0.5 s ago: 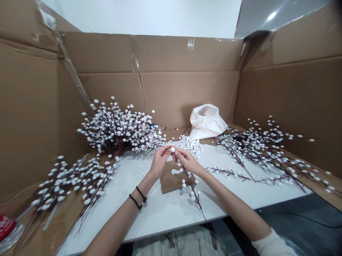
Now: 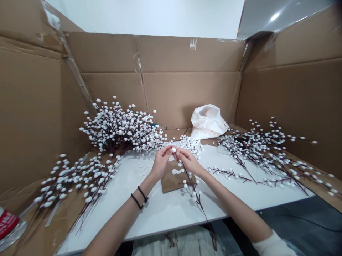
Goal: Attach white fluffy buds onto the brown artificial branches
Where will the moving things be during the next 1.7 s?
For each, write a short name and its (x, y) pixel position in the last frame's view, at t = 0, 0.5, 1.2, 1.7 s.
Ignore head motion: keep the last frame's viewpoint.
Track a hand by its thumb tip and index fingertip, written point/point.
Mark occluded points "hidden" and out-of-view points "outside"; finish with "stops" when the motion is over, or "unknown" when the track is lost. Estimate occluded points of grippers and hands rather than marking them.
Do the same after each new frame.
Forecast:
brown branch with white buds: (192, 186) (191, 185) (190, 187) (181, 166)
left hand: (172, 150)/(174, 148) (172, 150)/(173, 147) (171, 150)/(174, 148) (173, 181)/(181, 174)
right hand: (177, 153)/(178, 161) (176, 153)/(179, 160) (175, 155)/(178, 163) (186, 135)/(185, 143)

